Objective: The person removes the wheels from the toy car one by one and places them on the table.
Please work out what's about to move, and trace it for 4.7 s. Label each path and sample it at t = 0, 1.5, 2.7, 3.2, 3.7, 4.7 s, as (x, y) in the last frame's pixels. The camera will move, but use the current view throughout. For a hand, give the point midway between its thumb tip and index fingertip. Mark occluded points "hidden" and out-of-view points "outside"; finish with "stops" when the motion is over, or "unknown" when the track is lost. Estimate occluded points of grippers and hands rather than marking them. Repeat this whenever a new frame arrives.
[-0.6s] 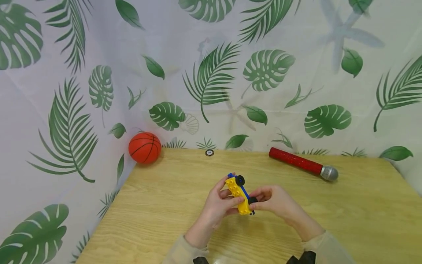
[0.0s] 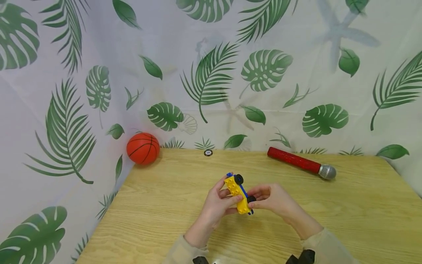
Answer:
black toy wheel: (251, 199) (252, 205) (252, 204) (253, 203) (255, 201) (289, 193)
left hand: (241, 179) (242, 181) (240, 182) (241, 182) (239, 181) (232, 178)
right hand: (249, 193) (250, 195) (251, 195) (252, 198) (255, 196) (285, 184)

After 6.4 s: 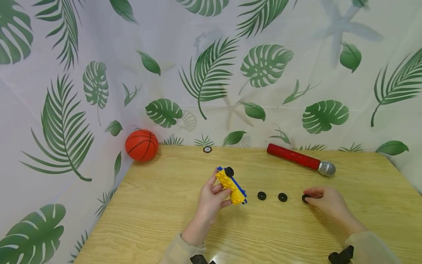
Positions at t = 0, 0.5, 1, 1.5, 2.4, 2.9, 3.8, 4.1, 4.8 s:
yellow and blue toy car: (232, 186) (231, 186) (232, 186) (232, 185) (237, 188) (240, 191) (241, 193) stops
black toy wheel: (229, 172) (228, 171) (228, 172) (230, 171) (237, 174) (241, 177) (245, 178) stops
left hand: (229, 174) (228, 174) (229, 174) (230, 174) (237, 176) (240, 177) (242, 178) (242, 179) (244, 182)
right hand: (303, 190) (302, 191) (301, 189) (302, 178) (262, 165) (250, 167) (246, 172) (246, 173) (247, 177)

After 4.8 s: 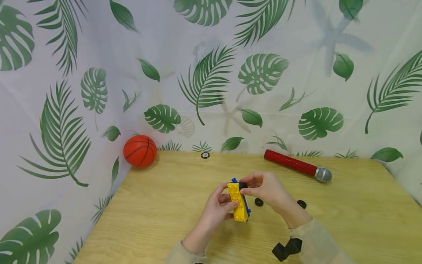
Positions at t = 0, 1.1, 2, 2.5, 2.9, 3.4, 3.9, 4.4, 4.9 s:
yellow and blue toy car: (239, 201) (237, 196) (233, 195) (231, 194) (228, 193) (229, 193) (229, 193) (226, 193) (225, 193)
black toy wheel: (243, 186) (252, 181) (270, 181) (283, 183) (304, 188) (317, 196) (320, 202) stops
left hand: (241, 187) (239, 184) (236, 181) (231, 180) (227, 180) (228, 180) (228, 181) (225, 180) (224, 181)
right hand: (245, 182) (252, 175) (269, 173) (281, 176) (299, 181) (313, 190) (318, 195) stops

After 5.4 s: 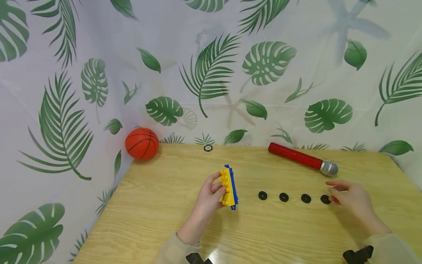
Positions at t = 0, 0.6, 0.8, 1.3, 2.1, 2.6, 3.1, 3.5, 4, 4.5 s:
yellow and blue toy car: (229, 187) (234, 188) (236, 188) (239, 192) (245, 200) (245, 199) (251, 198) (253, 199) (252, 209) (253, 218)
left hand: (229, 175) (235, 176) (237, 178) (240, 180) (248, 186) (246, 184) (247, 187) (245, 189) (245, 195) (248, 203)
right hand: (325, 182) (295, 170) (285, 169) (271, 171) (260, 178) (263, 182) (270, 184) (273, 189) (271, 201) (273, 213)

